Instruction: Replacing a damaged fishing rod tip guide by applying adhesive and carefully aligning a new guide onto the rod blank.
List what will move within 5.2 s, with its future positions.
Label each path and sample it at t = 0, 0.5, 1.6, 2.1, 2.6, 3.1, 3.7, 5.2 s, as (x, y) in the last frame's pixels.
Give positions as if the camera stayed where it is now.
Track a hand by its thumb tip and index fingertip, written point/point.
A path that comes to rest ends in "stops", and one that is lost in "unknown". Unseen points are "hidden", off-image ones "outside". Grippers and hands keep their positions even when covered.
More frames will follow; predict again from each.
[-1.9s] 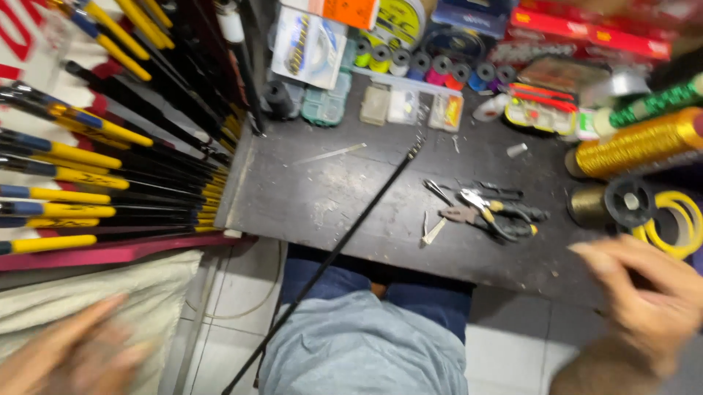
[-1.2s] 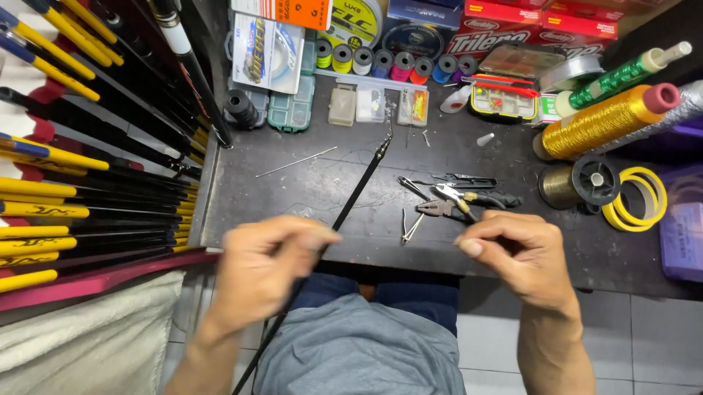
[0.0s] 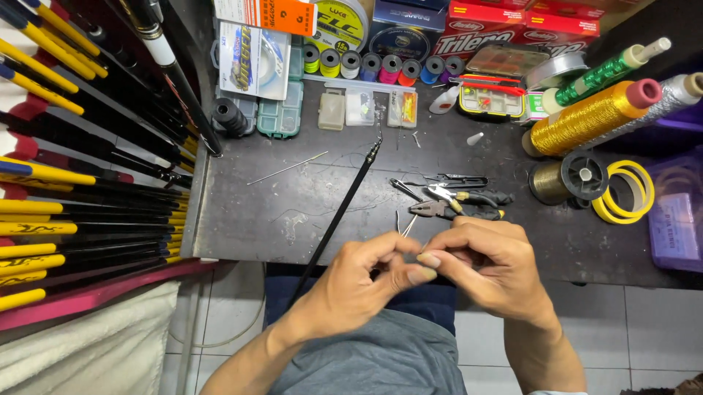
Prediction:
thin dark thread: (423, 261) (399, 242) (436, 242) (422, 234) (423, 229) (440, 234) (414, 260) (389, 199)
left hand: (424, 273)/(425, 261) (330, 242)/(337, 252) (411, 244)/(415, 253) (414, 240)/(421, 238) (418, 233)/(423, 232) (394, 247)/(389, 261) (297, 233)/(292, 247) (381, 196)/(379, 213)
right hand: (428, 254)/(429, 254) (468, 237)/(472, 245) (458, 244)/(461, 247) (433, 246)/(420, 226) (428, 230)/(416, 222) (532, 231)/(519, 230) (556, 301)/(551, 306) (435, 242)/(408, 205)

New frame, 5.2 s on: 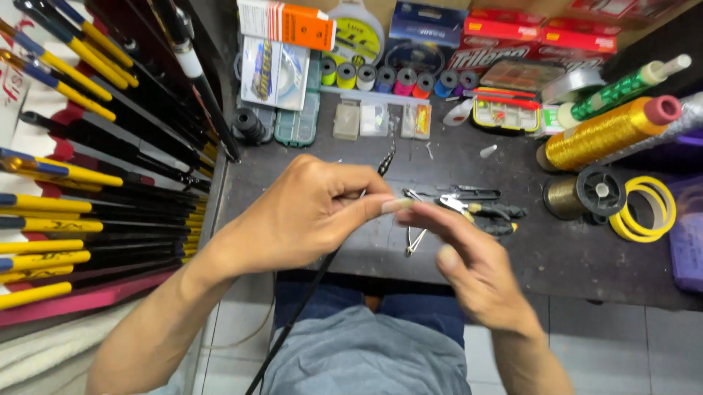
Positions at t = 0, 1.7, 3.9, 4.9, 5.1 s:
thin dark thread: (402, 204) (294, 139) (314, 167) (416, 197) (432, 205)
left hand: (394, 200)/(392, 217) (287, 140)/(283, 160) (304, 163)/(313, 170) (380, 201)/(377, 235) (383, 213)/(381, 246)

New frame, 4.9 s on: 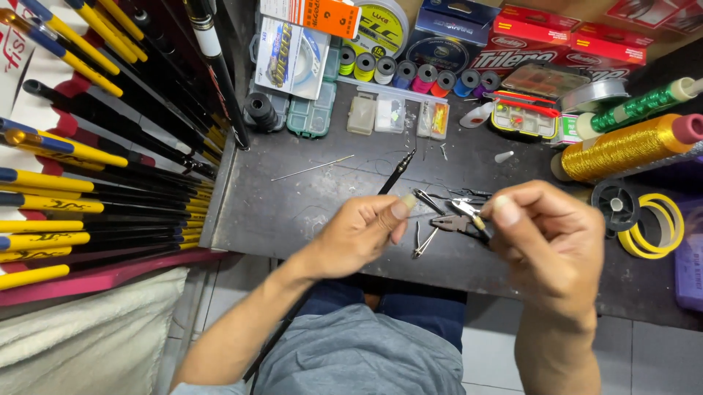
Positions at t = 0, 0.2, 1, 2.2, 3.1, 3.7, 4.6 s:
thin dark thread: (445, 206) (460, 215) (444, 218) (453, 217) (427, 226) (437, 239) (455, 235)
left hand: (406, 208)/(398, 242) (405, 219)/(399, 252) (419, 226)/(429, 230) (409, 221)/(400, 248) (379, 195)/(380, 225) (441, 228)/(431, 250) (449, 259)/(449, 236)
right hand: (501, 203)/(486, 212) (522, 190)/(508, 200) (467, 205)/(458, 220) (566, 191)/(552, 195) (501, 257)/(495, 257) (440, 246)/(439, 234) (469, 238)/(462, 241)

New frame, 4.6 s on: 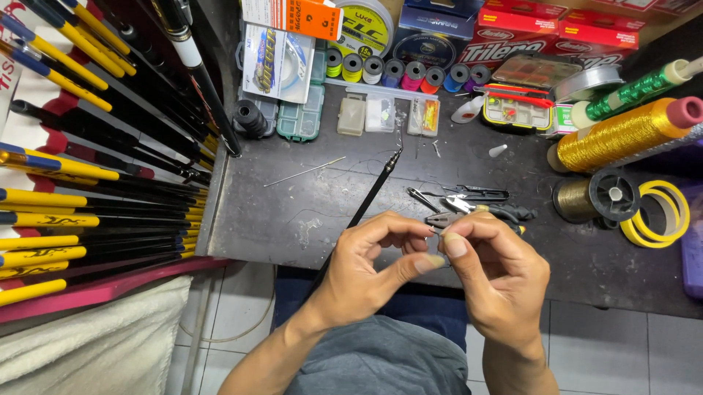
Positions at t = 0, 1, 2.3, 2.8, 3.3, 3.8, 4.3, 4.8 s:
thin dark thread: (438, 236) (446, 234) (452, 237) (412, 213) (441, 228) (531, 256) (522, 246) (455, 216)
left hand: (432, 261)/(432, 237) (441, 253)/(431, 203) (439, 256)/(429, 192) (398, 215)/(404, 205) (351, 220)/(357, 210) (423, 274)/(417, 231) (468, 260)/(479, 256) (305, 203)/(320, 212)
right hand: (452, 238)/(446, 241) (460, 233)/(452, 239) (468, 230)/(462, 239) (480, 253)/(409, 239) (555, 244)/(535, 254) (611, 219)/(577, 225) (602, 218)/(565, 224) (642, 210)/(607, 229)

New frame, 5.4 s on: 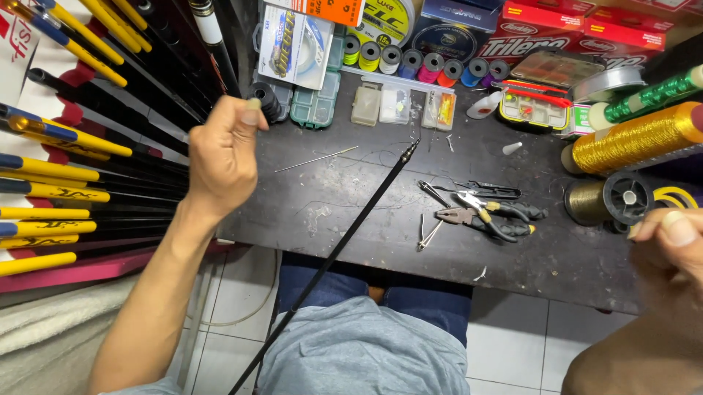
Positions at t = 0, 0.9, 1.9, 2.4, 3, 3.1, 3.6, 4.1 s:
thin dark thread: (439, 173) (381, 187) (386, 188) (400, 229) (362, 224) (361, 224) (340, 217) (306, 278)
left hand: (252, 113)/(264, 130) (284, 139)/(262, 135) (498, 282)/(512, 226) (391, 229)/(395, 234) (308, 155)/(317, 167) (305, 153)/(314, 165) (341, 186)/(345, 191) (324, 254)/(326, 266)
right hand: (672, 224)/(643, 235) (605, 221)/(581, 229) (551, 214)/(531, 219) (573, 255)/(558, 261) (589, 359)/(579, 361) (599, 366)/(586, 368) (617, 362)/(625, 369) (594, 294)/(590, 290)

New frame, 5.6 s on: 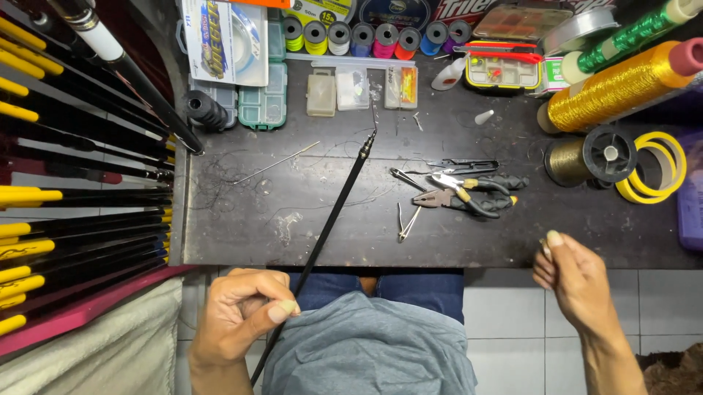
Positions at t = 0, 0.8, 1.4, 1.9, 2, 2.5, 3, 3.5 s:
small white glue bottle: (448, 75) (448, 75) (448, 75) (454, 69) (447, 75) (397, 101) (386, 109) (381, 102)
thin dark thread: (302, 307) (229, 172) stops
left hand: (287, 305)/(293, 315) (338, 264)/(338, 273) (316, 219)/(320, 229) (311, 213)/(315, 223) (311, 212)/(314, 223) (308, 209)/(309, 222) stops
right hand: (550, 237)/(560, 266) (543, 179)/(562, 148) (447, 72)/(463, 53) (443, 56)/(442, 66) (442, 54)/(443, 70) (381, 104)/(394, 101) (364, 108)/(379, 106) (358, 100)/(369, 96)

